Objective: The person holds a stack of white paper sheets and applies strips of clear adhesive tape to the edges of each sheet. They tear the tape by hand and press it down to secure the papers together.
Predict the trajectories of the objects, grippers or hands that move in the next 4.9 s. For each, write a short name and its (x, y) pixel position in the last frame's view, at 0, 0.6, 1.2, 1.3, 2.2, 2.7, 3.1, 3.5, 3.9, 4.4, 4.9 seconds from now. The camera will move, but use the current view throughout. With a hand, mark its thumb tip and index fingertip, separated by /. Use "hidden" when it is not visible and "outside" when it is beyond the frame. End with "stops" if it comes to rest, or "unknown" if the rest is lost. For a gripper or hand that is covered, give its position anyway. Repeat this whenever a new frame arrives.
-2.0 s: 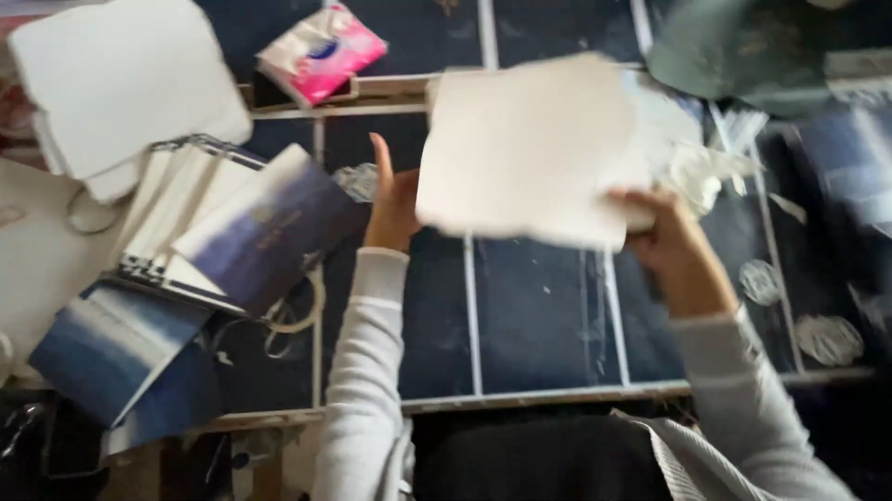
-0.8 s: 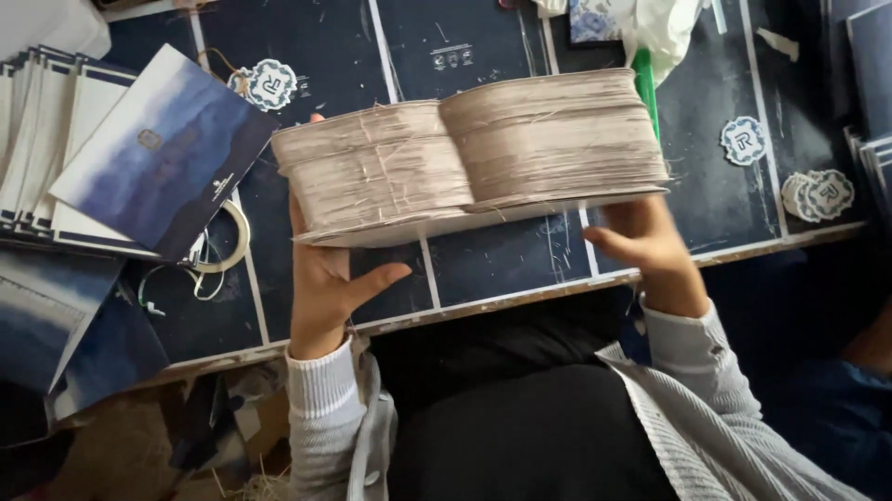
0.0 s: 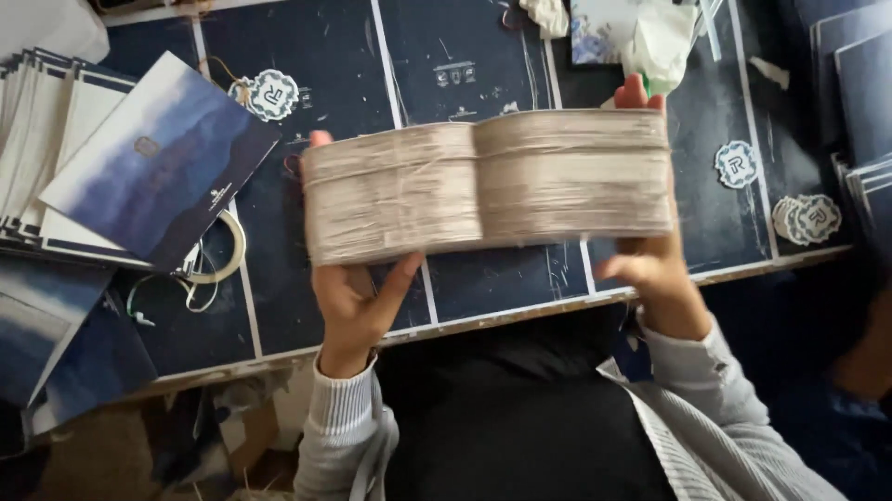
stack of white paper sheets: (488, 185) (494, 173) (497, 214) (488, 210) (453, 185) (455, 196) (453, 205) (458, 202) (462, 199) (448, 216) (458, 186)
left hand: (420, 248)/(310, 163) (421, 267)/(395, 216) (371, 282)/(292, 187) (389, 281)/(298, 176) (383, 184)/(277, 112) (318, 223)/(271, 192) (380, 292)/(372, 273) (392, 301)/(372, 278) (369, 288)/(370, 284) (321, 294)/(304, 263) (429, 347)/(299, 214)
right hand: (624, 260)/(665, 89) (362, 270)/(363, 114) (587, 267)/(623, 104) (589, 259)/(609, 107) (542, 224)/(544, 153) (541, 200)/(537, 202) (562, 208)/(557, 211) (603, 167)/(555, 218) (544, 231)/(533, 196) (570, 305)/(570, 217) (647, 250)/(650, 109)

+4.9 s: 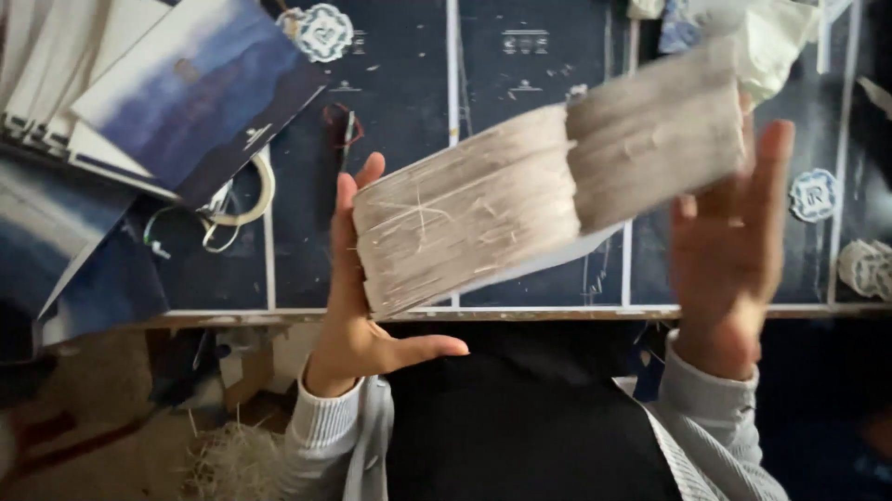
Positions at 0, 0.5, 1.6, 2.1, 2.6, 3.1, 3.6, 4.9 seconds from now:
stack of white paper sheets: (544, 188) (525, 252) (507, 212) (504, 202) (504, 202) (504, 202) (504, 202) (502, 195)
roll of narrow adhesive tape: (234, 186) (234, 186) (234, 186) (242, 197) (523, 232) (604, 197) (658, 225) (663, 313)
left hand: (457, 344)/(346, 182) (430, 323)/(389, 196) (356, 188)/(313, 143) (255, 211)/(244, 219) (475, 249)/(486, 240) (536, 234)/(533, 213) (559, 254)/(567, 236) (533, 305)/(556, 275)
right hand: (715, 285)/(748, 128) (705, 254)/(731, 123) (573, 288)/(582, 268) (755, 216)/(747, 224) (566, 211)/(543, 227) (692, 168)/(645, 197) (736, 275)/(645, 217) (634, 295)/(680, 247)

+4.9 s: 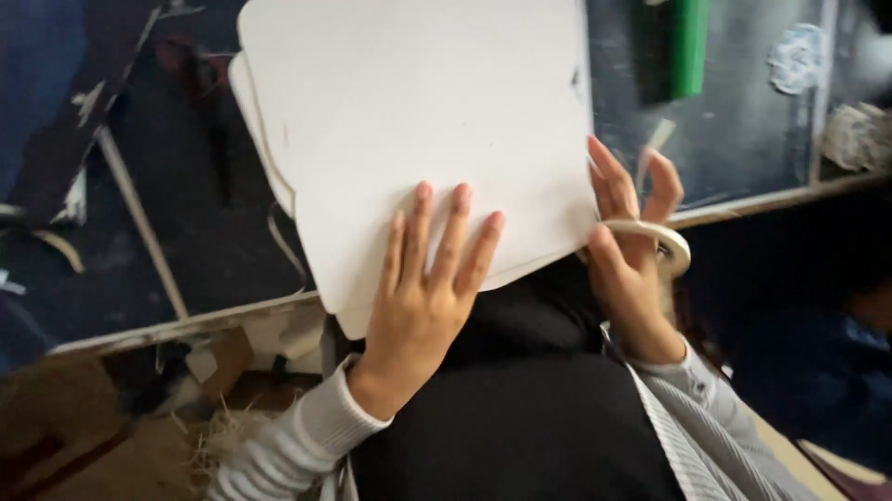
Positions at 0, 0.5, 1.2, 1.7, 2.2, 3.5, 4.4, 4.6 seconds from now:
stack of white paper sheets: (425, 132) (416, 125) (404, 129) (404, 128) (387, 120) (375, 114) (355, 119) (354, 122)
roll of narrow adhesive tape: (638, 250) (613, 241) (545, 266) (540, 261) (640, 230) (620, 240) (610, 260) (555, 260)
left hand: (488, 261)/(507, 224) (458, 229)/(481, 196) (419, 234)/(408, 231) (436, 239)/(409, 230) (439, 246)/(405, 233) (496, 187)/(473, 127) (423, 226)/(434, 166) (429, 217)/(424, 182)
right hand: (602, 232)/(651, 161) (617, 220)/(655, 141) (456, 249)/(470, 251) (453, 238)/(469, 241) (532, 209)/(557, 203) (528, 198)/(540, 199) (514, 205)/(520, 209) (467, 218)/(469, 216)

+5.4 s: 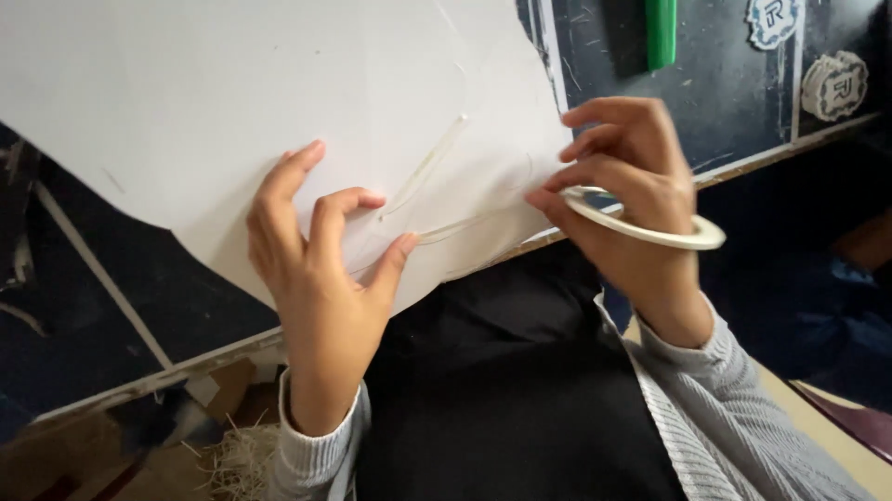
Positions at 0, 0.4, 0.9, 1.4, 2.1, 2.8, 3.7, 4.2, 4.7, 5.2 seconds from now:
stack of white paper sheets: (328, 125) (319, 124) (305, 126) (306, 131) (341, 159) (346, 143) (325, 133) (321, 140) (333, 139) (335, 153)
roll of narrow adhesive tape: (643, 218) (626, 222) (624, 217) (608, 241) (581, 285) (658, 231) (664, 239) (635, 229) (594, 209) (582, 273)
left hand: (419, 233)/(375, 212) (436, 224)/(400, 193) (460, 191)/(477, 126) (470, 187)/(434, 112) (443, 264)/(394, 203) (458, 255)/(395, 185) (462, 209)/(473, 166) (410, 179)/(397, 135) (451, 175)/(401, 107) (409, 190)/(364, 127)
right hand: (523, 190)/(552, 184) (514, 185)/(543, 190) (510, 177)/(520, 172) (505, 195)/(512, 198) (470, 263)/(484, 265) (548, 201)/(574, 200) (519, 189)/(536, 193) (492, 184)/(506, 178) (482, 165)/(496, 167) (458, 238)/(460, 218)

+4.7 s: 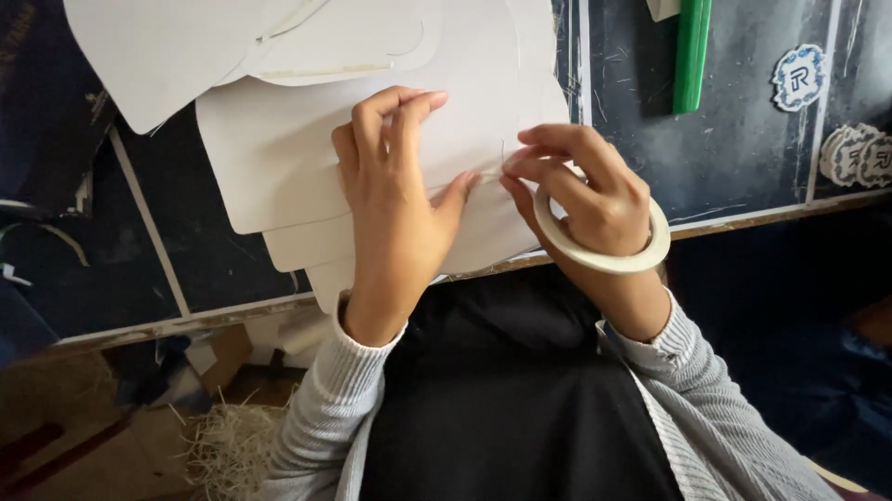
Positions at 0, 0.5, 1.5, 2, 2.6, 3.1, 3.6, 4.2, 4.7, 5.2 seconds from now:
stack of white paper sheets: (376, 125) (376, 135) (379, 133) (382, 132) (389, 143) (386, 143) (390, 144) (380, 137) (373, 145) (377, 147)
roll of narrow adhesive tape: (601, 223) (580, 275) (618, 246) (614, 248) (603, 297) (576, 298) (649, 265) (645, 263) (634, 310) (554, 294)
left hand: (475, 176)/(441, 105) (435, 180)/(407, 116) (425, 229)/(360, 161) (494, 209)/(465, 143) (471, 211)/(453, 153) (448, 268)/(406, 204) (490, 258)/(448, 194) (502, 217)/(501, 151) (502, 224)/(479, 153) (432, 262)/(397, 192)
right hand: (505, 169)/(517, 172) (472, 227)/(477, 209) (507, 205)/(533, 202) (524, 196)/(541, 201) (504, 256)/(512, 251) (479, 265)/(492, 252) (553, 220)/(579, 224) (542, 214)/(548, 208) (540, 260)/(554, 250) (451, 260)/(470, 261)

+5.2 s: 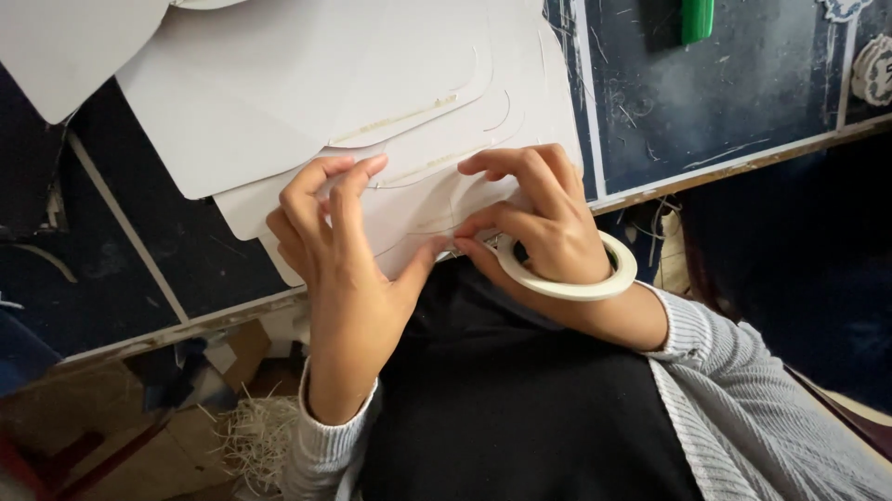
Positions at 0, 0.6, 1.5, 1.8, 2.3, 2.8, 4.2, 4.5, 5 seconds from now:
roll of narrow adhesive tape: (566, 260) (662, 217) (640, 210) (641, 219) (601, 270) (575, 267) (639, 218) (641, 272) (566, 267)
left hand: (431, 239)/(383, 167) (445, 239)/(385, 167) (493, 174)/(466, 92) (500, 172)/(456, 90) (462, 191)/(422, 120) (447, 242)/(372, 167) (500, 186)/(466, 94) (493, 188)/(456, 105) (429, 240)/(372, 169)
right hand: (450, 236)/(471, 234) (547, 182)/(573, 181) (526, 161)/(533, 164) (530, 161)/(540, 161) (496, 235)/(503, 224) (466, 241)/(481, 233) (518, 169)/(545, 136) (531, 216)/(546, 212) (455, 244)/(468, 243)

